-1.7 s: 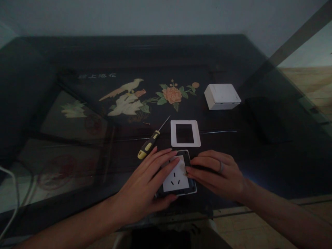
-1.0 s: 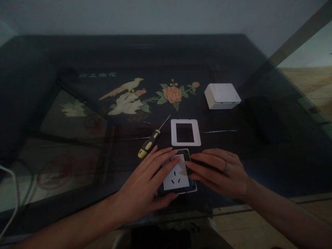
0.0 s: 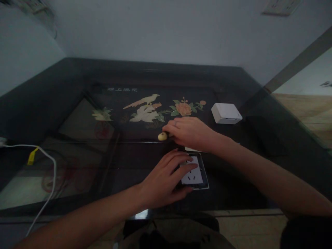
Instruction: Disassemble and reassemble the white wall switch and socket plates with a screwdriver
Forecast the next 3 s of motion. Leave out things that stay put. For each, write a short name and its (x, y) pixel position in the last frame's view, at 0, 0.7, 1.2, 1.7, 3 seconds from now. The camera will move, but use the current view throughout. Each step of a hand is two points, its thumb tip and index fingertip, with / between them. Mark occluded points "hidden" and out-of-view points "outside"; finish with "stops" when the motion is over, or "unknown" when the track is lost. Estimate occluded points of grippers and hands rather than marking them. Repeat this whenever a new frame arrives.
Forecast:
yellow and black screwdriver: (166, 135) (251, 141) (248, 145) hidden (231, 152)
left hand: (189, 187)/(197, 166) (187, 191)/(191, 152) (186, 189)/(192, 154) (186, 186)/(192, 153) (185, 185)/(190, 151)
right hand: (172, 135)/(167, 133) (252, 138)/(269, 117) (240, 149)/(260, 128) unknown

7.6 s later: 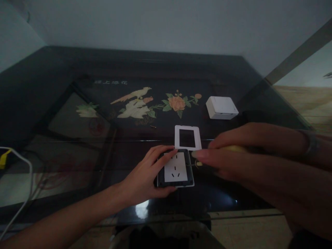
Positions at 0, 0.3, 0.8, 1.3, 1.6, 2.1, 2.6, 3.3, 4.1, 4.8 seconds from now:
yellow and black screwdriver: (215, 156) (209, 151) (211, 156) (212, 158) (209, 155) (208, 151) (204, 144) (199, 136) (161, 136) (162, 133)
left hand: (172, 186)/(178, 151) (173, 187)/(179, 152) (173, 187)/(179, 151) (173, 187)/(178, 151) (173, 186)/(178, 151) (173, 186)/(179, 151) (173, 186)/(179, 151) (174, 187)/(178, 151) (139, 127)/(146, 124) (148, 130)/(155, 125)
right hand: (227, 155)/(199, 153) (218, 167)/(195, 131) (205, 172)/(198, 145) (205, 162)/(203, 151) (231, 162)/(191, 137) (218, 162)/(196, 141) unknown

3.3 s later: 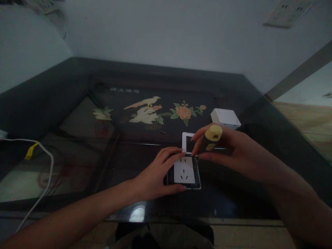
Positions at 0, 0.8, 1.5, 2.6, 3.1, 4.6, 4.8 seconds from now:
yellow and black screwdriver: (206, 142) (168, 141) (169, 139) stops
small metal screw: (162, 132) hidden hidden (177, 155) (174, 161) (176, 167) (176, 166)
left hand: (182, 188)/(187, 154) (152, 131)/(158, 129) (159, 135)/(165, 130) (175, 151)/(178, 151) (174, 161)/(176, 159) (176, 166)/(179, 166) (176, 165)/(178, 165)
right hand: (199, 155)/(193, 140) (172, 139)/(164, 139) (187, 140)/(173, 134) (187, 193)/(181, 157) (183, 186)/(177, 158) (184, 183)/(177, 158) (184, 183)/(178, 158)

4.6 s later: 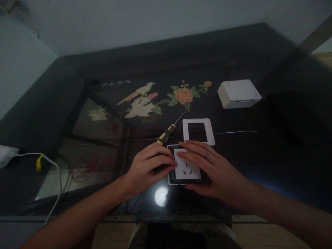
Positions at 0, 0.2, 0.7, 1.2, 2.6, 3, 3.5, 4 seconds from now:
left hand: (175, 165)/(177, 166) (175, 164)/(176, 164) (175, 164)/(173, 163) (175, 164)/(175, 162) (174, 164)/(174, 164) (173, 163)/(174, 164) (169, 168)/(171, 167) (163, 146)/(165, 133)

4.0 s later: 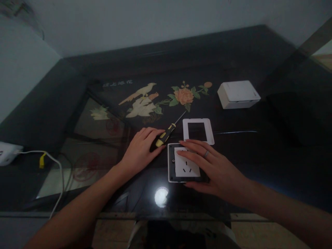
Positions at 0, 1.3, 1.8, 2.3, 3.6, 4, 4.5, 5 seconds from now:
yellow and black screwdriver: (170, 130) (135, 130) (135, 131) (149, 158) (171, 154) (170, 143) (160, 139) (162, 148)
left hand: (163, 145)/(165, 132) (118, 121)/(117, 111) (121, 125)/(118, 113) (154, 168)/(130, 141) (178, 165)/(194, 141) (178, 153)/(188, 130) (170, 150)/(177, 126) (171, 157)/(183, 139)

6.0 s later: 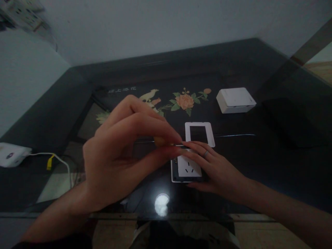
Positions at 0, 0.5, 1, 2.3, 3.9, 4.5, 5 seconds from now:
yellow and black screwdriver: (162, 142) (159, 139) (167, 137) (173, 136) (167, 140) (171, 137) (165, 138)
left hand: (181, 147)/(181, 141) (177, 141)/(177, 135) (175, 135)/(183, 123) (178, 134)/(188, 121) (176, 149)/(183, 135) (171, 135)/(185, 121) (172, 134)/(174, 123)

